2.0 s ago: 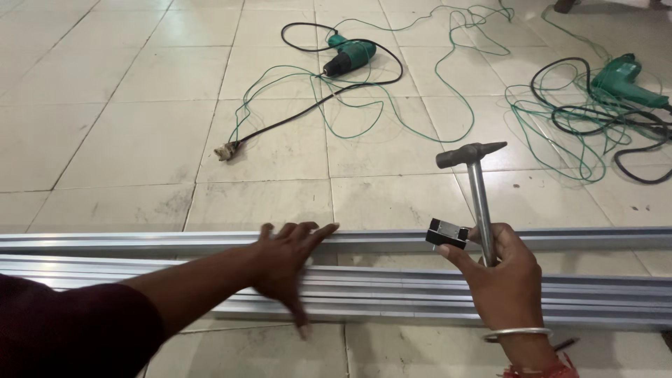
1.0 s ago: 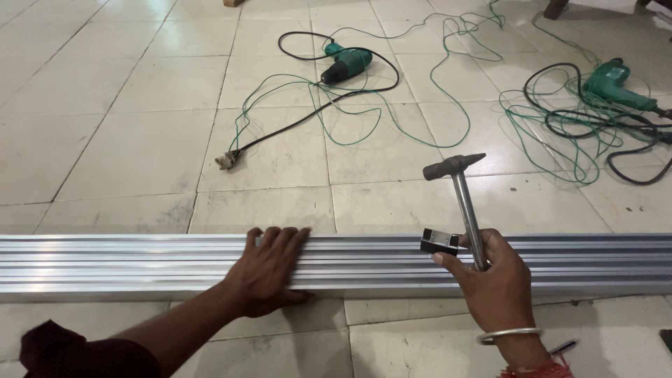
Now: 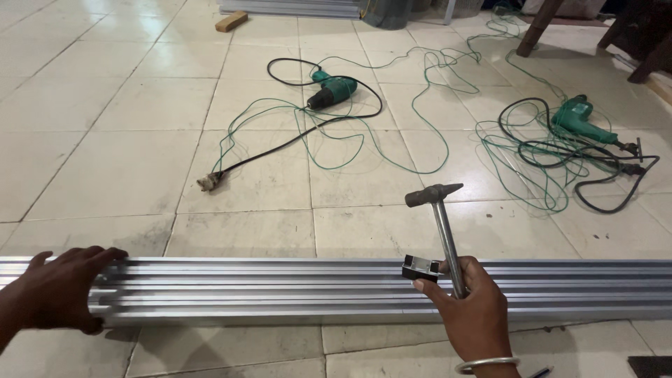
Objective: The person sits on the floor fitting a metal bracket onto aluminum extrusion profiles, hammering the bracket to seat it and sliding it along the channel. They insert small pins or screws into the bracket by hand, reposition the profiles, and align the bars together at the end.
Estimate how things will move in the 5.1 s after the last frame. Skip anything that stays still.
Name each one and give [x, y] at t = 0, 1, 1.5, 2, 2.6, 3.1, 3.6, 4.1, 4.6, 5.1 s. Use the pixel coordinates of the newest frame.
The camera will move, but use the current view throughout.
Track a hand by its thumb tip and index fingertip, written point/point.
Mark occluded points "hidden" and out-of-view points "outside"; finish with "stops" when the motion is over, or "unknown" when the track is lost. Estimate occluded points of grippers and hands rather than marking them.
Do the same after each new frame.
steel-handled hammer: [443, 226] outside outside outside outside outside outside outside [203, 351] [268, 310]
small black and silver bracket: [421, 269] outside outside outside outside outside outside outside outside [248, 369]
long aluminum profile: [346, 314] outside outside outside outside outside outside outside outside outside
long aluminum profile: [346, 296] outside outside outside outside stops
long aluminum profile: [346, 280] outside outside outside [369, 371] stops
long aluminum profile: [346, 265] outside outside outside [367, 366] stops
left hand: [95, 334]/[116, 258] outside outside outside outside outside outside outside outside outside/[231, 365]
right hand: [413, 278]/[441, 276] outside outside outside outside outside outside outside outside outside/[276, 366]

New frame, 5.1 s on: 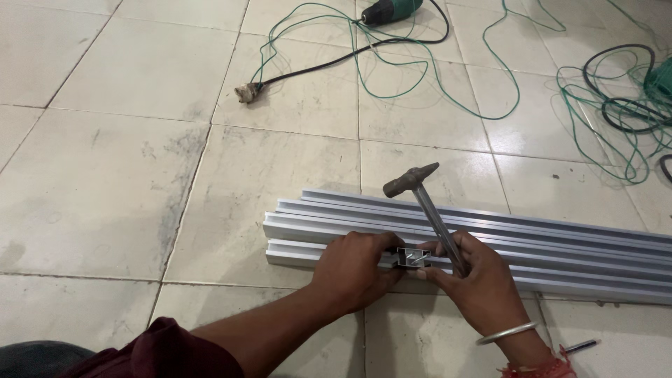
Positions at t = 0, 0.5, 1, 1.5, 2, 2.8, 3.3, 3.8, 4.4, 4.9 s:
steel-handled hammer: [429, 209] [442, 202] [452, 191] [405, 194] [222, 265] [91, 320] [147, 292] [123, 293] [164, 359] [222, 324]
small black and silver bracket: [413, 258] [426, 252] [439, 236] [390, 240] [175, 329] outside [98, 353] [93, 347] [100, 329] [179, 286]
long aluminum profile: [467, 275] [483, 270] [498, 252] [459, 258] [264, 359] outside outside outside outside [292, 328]
left hand: [401, 276]/[397, 253] [416, 269]/[412, 247] [432, 255]/[426, 231] [381, 256]/[376, 235] [155, 352]/[168, 318] outside/[37, 372] outside/[101, 338] [61, 375]/[90, 332] [77, 357]/[99, 312] [159, 309]/[175, 273]
right hand: [419, 273]/[436, 260] [435, 265]/[450, 251] [446, 252]/[460, 240] [397, 260]/[414, 237] [200, 352]/[227, 322] outside outside/[150, 361] outside/[137, 361] outside outside/[242, 357]

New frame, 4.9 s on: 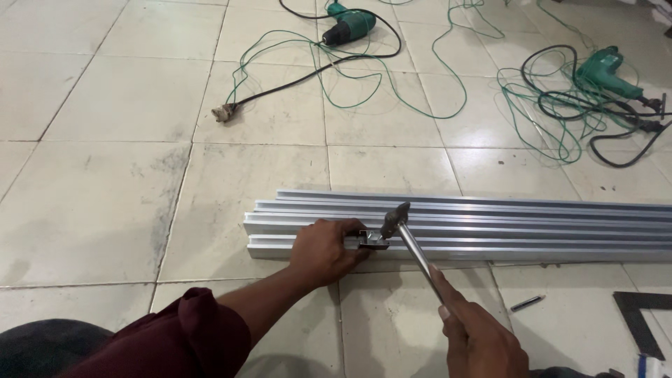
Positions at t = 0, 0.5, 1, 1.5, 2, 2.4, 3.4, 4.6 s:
steel-handled hammer: [417, 253] [433, 244] [455, 220] [498, 194] [480, 203] [480, 156] [427, 148] [424, 127]
small black and silver bracket: [373, 239] [393, 229] [410, 221] [417, 257] [399, 181] [418, 177] [416, 170] [416, 161]
long aluminum profile: [458, 251] [475, 243] [483, 237] [474, 270] [469, 274] stops
long aluminum profile: [475, 203] [475, 203] [475, 203] [475, 203] [475, 203] [502, 169] [482, 162] [469, 138]
left hand: [369, 253]/[362, 234] [392, 241]/[383, 225] [406, 234]/[398, 218] [413, 272]/[401, 257] [403, 198]/[392, 186] [415, 189]/[408, 175] [411, 182]/[405, 173] [410, 172]/[409, 160]
right hand: [444, 313]/[438, 268] [466, 303]/[457, 264] [482, 268]/[469, 234] [506, 243]/[492, 233] [487, 249]/[476, 240] [496, 201]/[482, 198] [446, 173]/[453, 169] [428, 168]/[438, 156]

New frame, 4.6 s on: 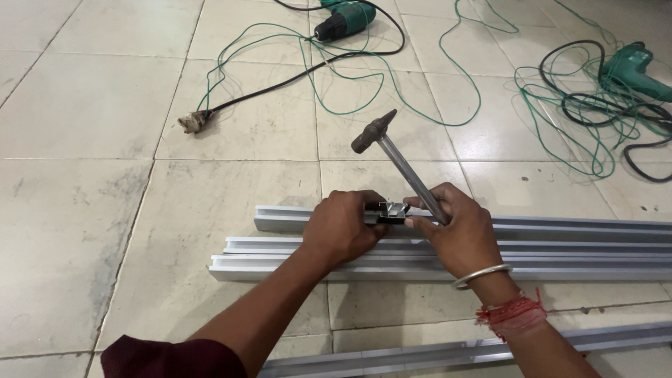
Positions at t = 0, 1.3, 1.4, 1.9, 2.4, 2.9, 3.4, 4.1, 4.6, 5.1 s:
steel-handled hammer: [403, 167] [403, 161] [404, 161] [405, 160] [407, 160] [411, 160] [491, 166] [469, 188] [481, 174] [502, 172]
small black and silver bracket: [393, 213] [396, 205] [396, 204] [397, 203] [400, 203] [404, 202] [413, 198] [420, 192] stops
long aluminum profile: [462, 227] [460, 218] [461, 217] [460, 216] [465, 216] [470, 216] [503, 212] [517, 208] stops
left hand: [385, 230]/[384, 210] [389, 220]/[386, 205] [389, 218]/[387, 205] [391, 217]/[388, 203] [394, 216]/[391, 201] [398, 215]/[395, 202] [407, 214]/[400, 196] [414, 207]/[408, 188] stops
right hand: [409, 222]/[422, 206] [412, 214]/[423, 200] [411, 212]/[424, 198] [412, 212]/[424, 196] [415, 209]/[427, 195] [419, 210]/[431, 197] [526, 223]/[518, 187] [497, 240]/[490, 196] [512, 233]/[506, 203] [529, 232]/[529, 190]

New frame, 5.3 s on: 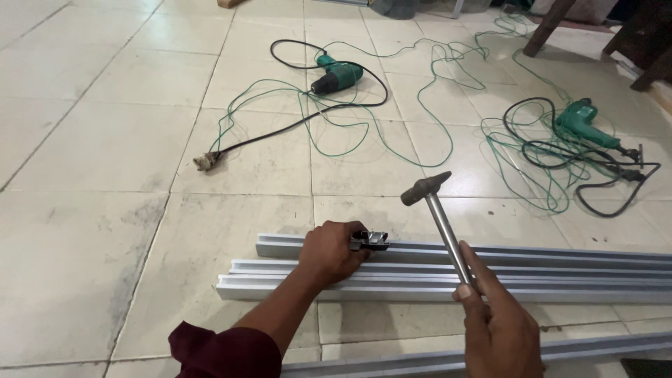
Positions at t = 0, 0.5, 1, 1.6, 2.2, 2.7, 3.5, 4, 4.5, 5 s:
steel-handled hammer: [443, 227] [444, 225] [447, 225] [436, 232] [430, 241] [424, 245] [428, 249] [424, 251] [418, 251] [414, 252]
small black and silver bracket: [374, 240] [376, 201] [351, 242] [356, 262] [364, 250] [366, 253] [368, 257] [368, 259] [364, 260] [361, 259]
long aluminum profile: [464, 255] [466, 231] stops
left hand: [367, 254]/[363, 239] [370, 214]/[365, 199] [350, 261]/[341, 240] [356, 278]/[347, 267] [356, 266]/[351, 243] [360, 269]/[353, 250] [358, 273]/[356, 252] [360, 276]/[356, 254] [356, 275]/[354, 252] [355, 276]/[351, 254]
right hand: [461, 285]/[468, 244] [460, 278]/[465, 242] [459, 275]/[467, 239] [449, 282]/[456, 244] [444, 287]/[450, 253] [441, 289]/[447, 254] [442, 294]/[449, 259] [440, 295]/[445, 260] [435, 296]/[440, 261] [432, 298]/[436, 261]

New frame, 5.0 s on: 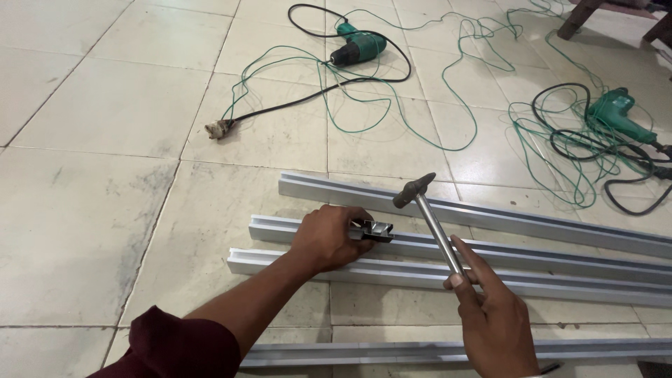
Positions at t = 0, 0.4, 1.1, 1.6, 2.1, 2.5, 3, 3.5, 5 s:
steel-handled hammer: [435, 227] [432, 227] [428, 228] [430, 234] [411, 245] [431, 227] [465, 213] [472, 226] [486, 237]
small black and silver bracket: [378, 231] [376, 232] [374, 232] [375, 233] [375, 235] [376, 234] [378, 235] [384, 232] [396, 259]
long aluminum profile: [458, 252] [455, 252] [452, 253] [457, 254] [464, 256] [464, 256] [470, 258] [473, 257] [497, 237]
left hand: [371, 247]/[367, 226] [369, 248]/[365, 225] [367, 248]/[363, 225] [365, 248]/[363, 226] [367, 250]/[365, 225] [368, 249]/[365, 226] [368, 250]/[365, 229] [378, 247]/[372, 227] [389, 279]/[380, 256]
right hand: [451, 273]/[457, 237] [447, 274]/[454, 239] [444, 276]/[451, 240] [457, 291]/[456, 252] [441, 299]/[428, 253] [462, 291]/[453, 284] [494, 300]/[495, 258] [485, 289]/[493, 249] [495, 290]/[503, 253]

